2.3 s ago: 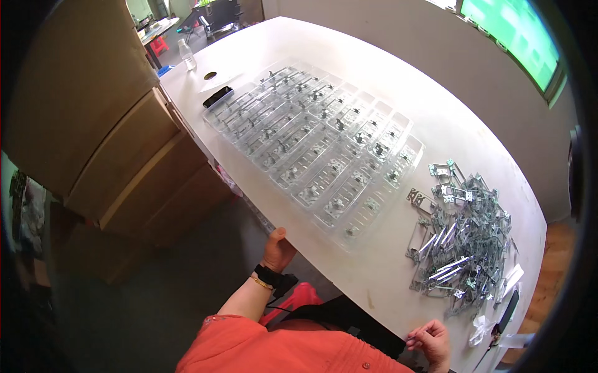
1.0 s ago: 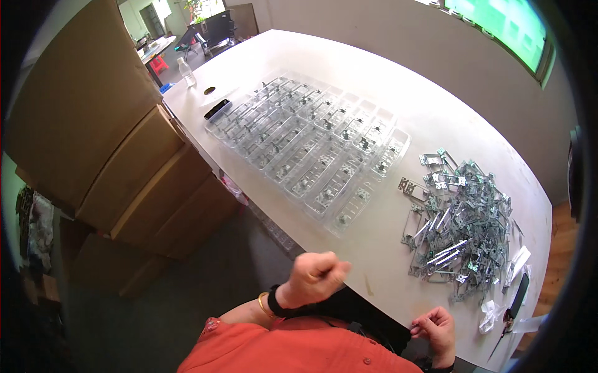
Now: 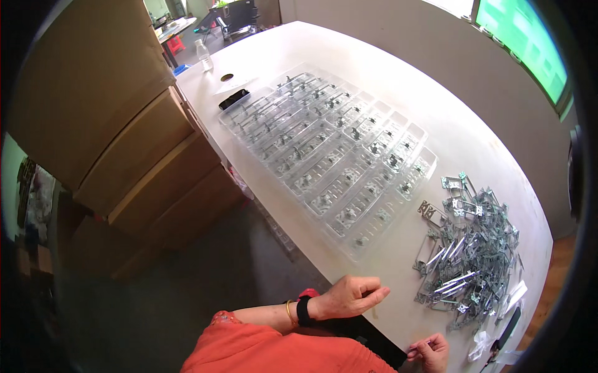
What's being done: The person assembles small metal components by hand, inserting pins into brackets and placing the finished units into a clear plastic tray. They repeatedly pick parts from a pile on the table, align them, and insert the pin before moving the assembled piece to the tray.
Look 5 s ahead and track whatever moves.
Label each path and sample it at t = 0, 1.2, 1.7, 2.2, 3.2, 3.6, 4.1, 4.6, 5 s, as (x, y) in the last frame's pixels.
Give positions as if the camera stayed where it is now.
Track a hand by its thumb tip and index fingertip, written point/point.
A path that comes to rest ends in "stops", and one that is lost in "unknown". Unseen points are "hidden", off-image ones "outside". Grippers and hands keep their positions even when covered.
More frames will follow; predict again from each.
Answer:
rectangular metal bracket frame: (442, 306) (442, 306) (442, 306) (442, 306) (445, 305) (416, 314) (410, 314) (410, 314) (416, 310)
left hand: (386, 291)/(366, 298) (386, 283)/(362, 292) (407, 293)/(382, 300) (431, 296)/(418, 297) (439, 297)/(441, 295) (408, 309)/(409, 305) (399, 318)/(415, 298) (391, 321)/(409, 306) (395, 320)/(410, 302)
right hand: (420, 342)/(422, 343) (420, 339)/(424, 340) (427, 344)/(430, 346) (431, 348)/(431, 350) (429, 347)/(429, 348) (429, 349)/(430, 350) (426, 343)/(430, 343) (422, 337)/(426, 338) (422, 337)/(425, 338)

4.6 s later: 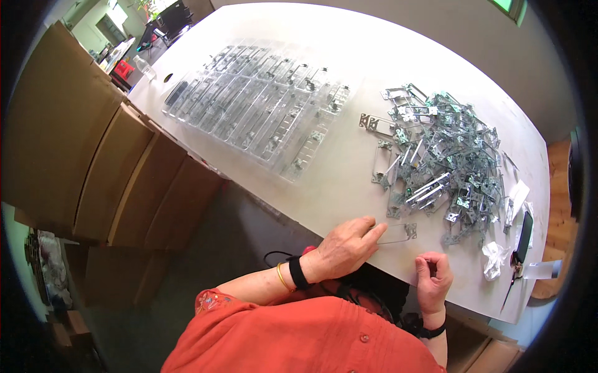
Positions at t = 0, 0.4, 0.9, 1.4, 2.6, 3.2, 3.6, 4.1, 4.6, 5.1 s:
rectangular metal bracket frame: (392, 234) (397, 228) (392, 234) (395, 243) (392, 249) stops
small metal pin: hidden hidden (426, 255) (427, 248) (425, 247) (424, 246) (420, 245) stops
left hand: (373, 247)/(385, 225) (378, 245)/(385, 221) (377, 246)/(387, 223) (378, 254)/(391, 230) (379, 260)/(393, 236) stops
right hand: (419, 260)/(424, 261) (419, 260)/(423, 260) (425, 258)/(430, 252) (427, 250)/(429, 243) (419, 246)/(424, 242) stops

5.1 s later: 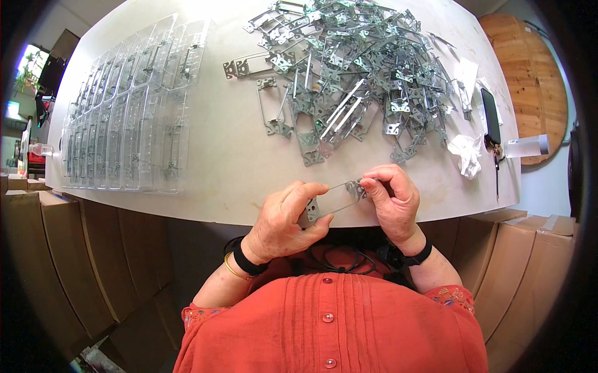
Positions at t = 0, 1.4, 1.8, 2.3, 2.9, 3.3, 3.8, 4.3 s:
left hand: (326, 218)/(326, 188) (325, 218)/(327, 189) (324, 217)/(325, 188) (325, 217)/(327, 189) (333, 213)/(330, 189) (333, 211)/(329, 188) (332, 209)/(330, 182) (332, 207)/(329, 181)

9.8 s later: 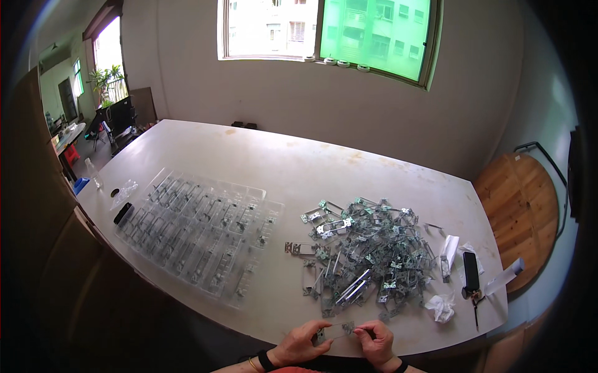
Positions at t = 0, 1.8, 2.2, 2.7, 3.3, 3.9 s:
rectangular metal bracket frame: (334, 332) (334, 331) (335, 331) (335, 329) (342, 325) (353, 321)
left hand: (332, 341)/(330, 324) (332, 339)/(330, 322) (332, 340)/(330, 322) (331, 338)/(329, 322) (341, 331)/(340, 316) (349, 319)/(348, 317)

